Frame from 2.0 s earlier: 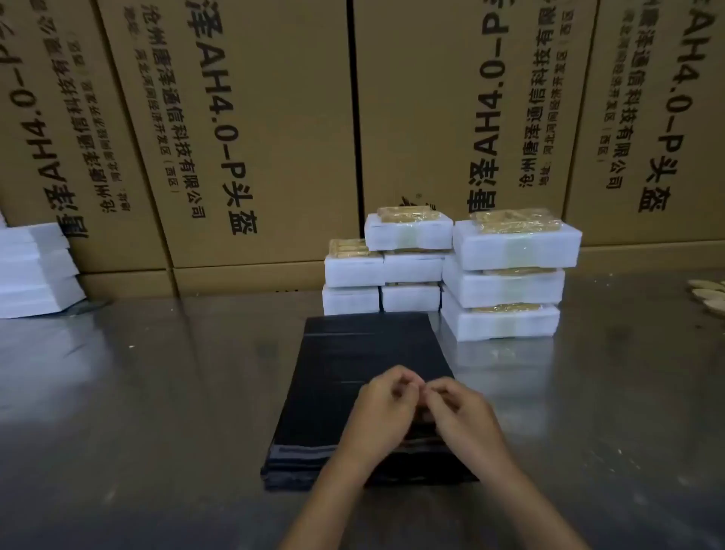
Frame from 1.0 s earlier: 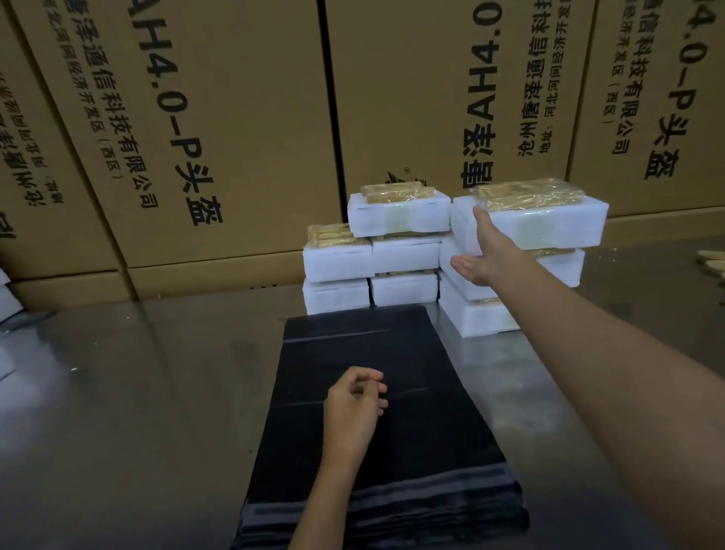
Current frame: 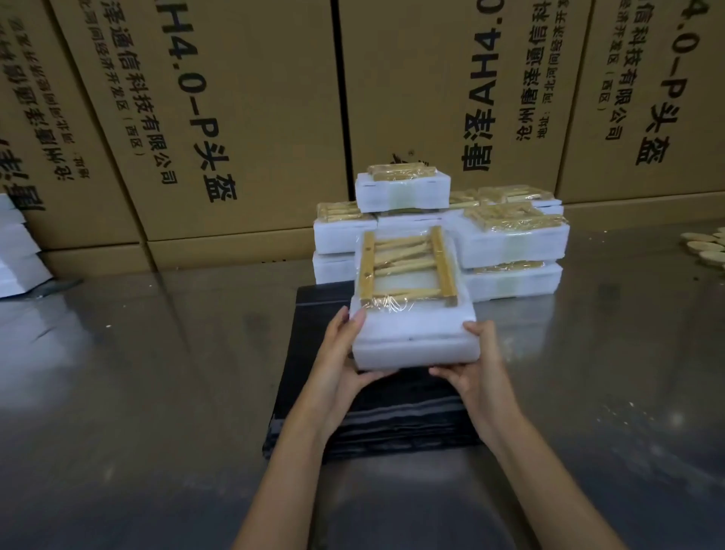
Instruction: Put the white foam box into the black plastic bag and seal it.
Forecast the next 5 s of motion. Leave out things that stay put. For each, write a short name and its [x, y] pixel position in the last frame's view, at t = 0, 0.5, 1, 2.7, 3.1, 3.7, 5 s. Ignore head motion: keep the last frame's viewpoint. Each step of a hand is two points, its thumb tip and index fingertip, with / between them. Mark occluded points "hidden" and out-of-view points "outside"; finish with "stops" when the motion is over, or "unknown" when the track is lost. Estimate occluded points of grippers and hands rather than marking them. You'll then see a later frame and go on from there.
white foam box with wooden stand: [411, 297] [450, 312] [449, 321] [463, 312] [458, 316] [443, 380] [451, 343]
black plastic mailer bag: [362, 383] [362, 383] [366, 368] [377, 355] [369, 358] [362, 319] [342, 328]
left hand: [369, 314]/[366, 302] [373, 392]/[370, 362] [360, 389]/[353, 376] [317, 368]/[331, 319] [316, 362]/[345, 323] [358, 362]/[326, 301] [368, 358]/[385, 323]
right hand: [461, 317]/[447, 320] [490, 326]/[487, 316] [504, 326]/[488, 313] [526, 326]/[500, 316] [542, 316]/[505, 300] [493, 338]/[474, 355] [462, 335]/[471, 326]

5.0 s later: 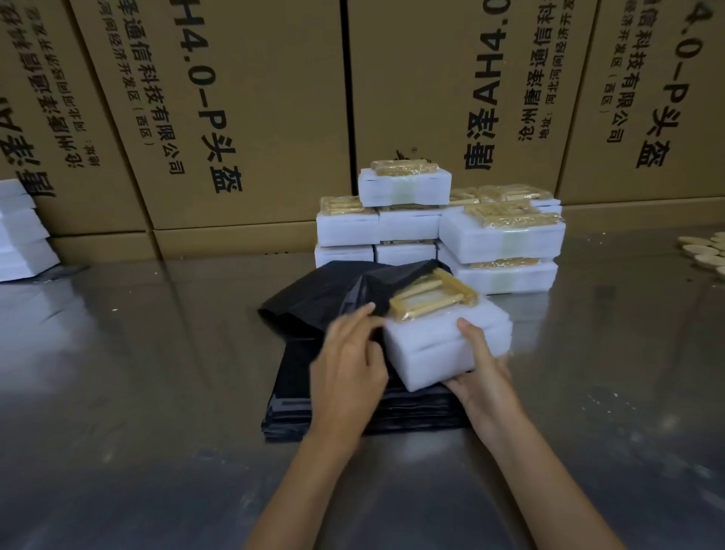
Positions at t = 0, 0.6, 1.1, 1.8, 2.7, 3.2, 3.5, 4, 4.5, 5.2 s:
white foam box with wooden stand: [444, 329] [440, 343] [446, 335] hidden hidden hidden hidden hidden hidden hidden
black plastic mailer bag: [340, 297] [364, 283] [418, 289] [405, 313] [410, 323] [403, 338] [397, 363] [402, 356] [400, 321] [395, 336]
translucent adhesive liner strip: hidden hidden hidden hidden hidden [414, 434] [409, 456] [419, 430] hidden hidden
left hand: [365, 341]/[382, 309] [462, 262]/[465, 272] [385, 310]/[367, 306] [351, 328]/[364, 330] [411, 303]/[372, 281] [392, 338]/[364, 294] [347, 361]/[341, 321] [326, 432]/[359, 379] [320, 314]/[335, 306] [314, 291]/[322, 302]
right hand: [455, 323]/[465, 315] [444, 324]/[462, 319] [456, 317]/[447, 319] [426, 303]/[417, 295] [410, 304]/[435, 287] [413, 333]/[428, 301] [461, 344]/[462, 310] [497, 401]/[467, 346] [476, 317]/[462, 320] [464, 292]/[464, 309]

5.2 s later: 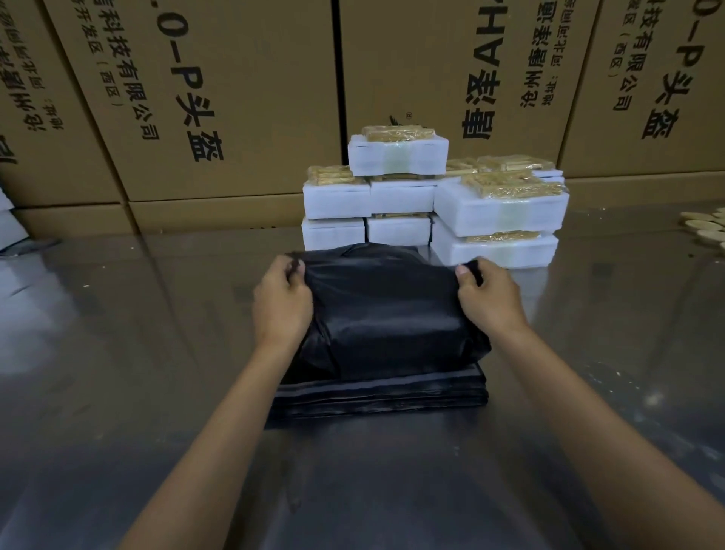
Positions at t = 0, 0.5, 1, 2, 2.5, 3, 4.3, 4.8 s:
black plastic mailer bag: [385, 312] [392, 310] [390, 308] [372, 305] [374, 307] [371, 306] [396, 302] [383, 306]
translucent adhesive liner strip: hidden hidden hidden hidden hidden [308, 253] hidden [531, 317]
left hand: [296, 264]/[306, 275] [319, 302]/[329, 295] [329, 292]/[335, 308] [298, 280]/[280, 267] [304, 283]/[292, 266] [305, 271]/[296, 265] [407, 281]/[413, 274] [460, 280]/[456, 282]
right hand: [460, 265]/[460, 284] [443, 286]/[442, 308] [442, 289]/[441, 313] [304, 273]/[291, 277] [306, 273]/[298, 275] [313, 251]/[309, 252] [512, 310]/[531, 286] [480, 248]/[474, 235]

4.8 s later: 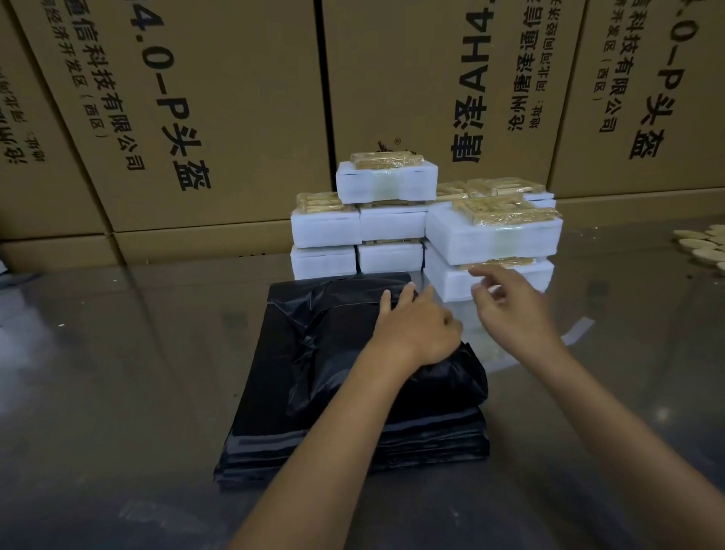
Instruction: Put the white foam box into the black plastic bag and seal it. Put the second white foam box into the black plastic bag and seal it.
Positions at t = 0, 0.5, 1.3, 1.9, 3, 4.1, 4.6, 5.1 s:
white foam box with wooden stand: [386, 178] [386, 178] [386, 178] [386, 178] [392, 178] [448, 223] [472, 309] [463, 308]
black plastic mailer bag: [374, 346] [379, 351] [366, 325] [224, 290] [239, 256] stops
black plastic mailer bag: hidden hidden [347, 360] [347, 360] [347, 360] [347, 360] [354, 353] [352, 343]
left hand: [455, 317]/[451, 317] [353, 300]/[316, 302] [308, 284]/[317, 277] [225, 288]/[221, 295] [358, 204]/[359, 148] [477, 262]/[422, 261] [344, 397]/[339, 373] [306, 389]/[323, 359]
right hand: [474, 283]/[468, 268] [388, 314]/[407, 294] [401, 309]/[403, 294] [329, 308]/[334, 308] [359, 307]/[352, 313] [411, 290]/[453, 267] [506, 319]/[489, 306] [518, 318]/[484, 306]

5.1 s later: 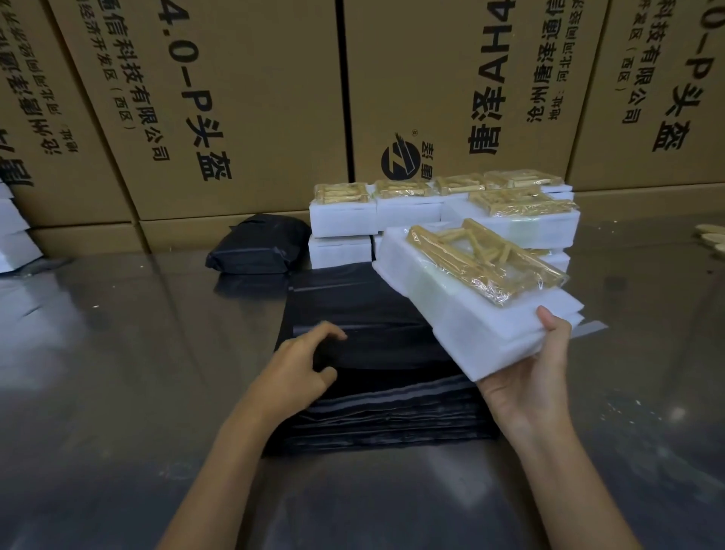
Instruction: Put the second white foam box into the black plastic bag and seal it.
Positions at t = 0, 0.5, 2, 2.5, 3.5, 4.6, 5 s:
white foam box with wooden stand: [478, 295] [450, 357] [453, 360] [452, 358] [423, 316] hidden hidden
black plastic mailer bag: [368, 329] [307, 328] [312, 311] [409, 290] [412, 272] [431, 303] [423, 322]
left hand: [326, 368]/[343, 341] [343, 338]/[357, 319] [434, 263]/[439, 280] [405, 276]/[394, 249] [388, 292]/[363, 267] [462, 350]/[471, 292] [332, 356]/[343, 314]
right hand: [532, 304]/[499, 293] [536, 376]/[506, 367] [445, 367]/[439, 341] [448, 340]/[429, 335] [397, 317]/[397, 307] [473, 289]/[466, 269] unknown

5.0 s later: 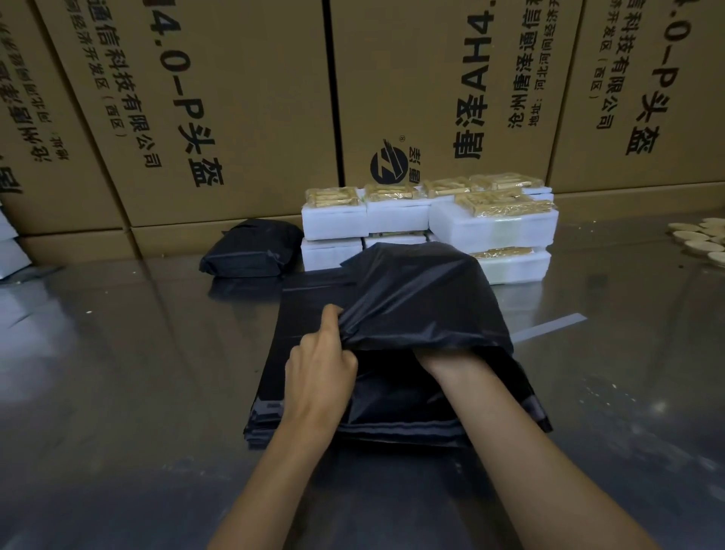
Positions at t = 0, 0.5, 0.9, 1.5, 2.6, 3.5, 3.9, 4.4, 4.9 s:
black plastic mailer bag: [413, 318] [390, 320] [393, 316] [393, 343] [389, 337] [387, 321] [389, 299] [390, 303] [394, 304]
left hand: [328, 349]/[337, 310] [373, 344]/[368, 335] [351, 277]/[366, 295] [371, 306]/[337, 287] [381, 349]/[349, 307] [333, 376]/[348, 354] [305, 260]/[304, 293] [335, 291]/[327, 302] [335, 288]/[334, 298]

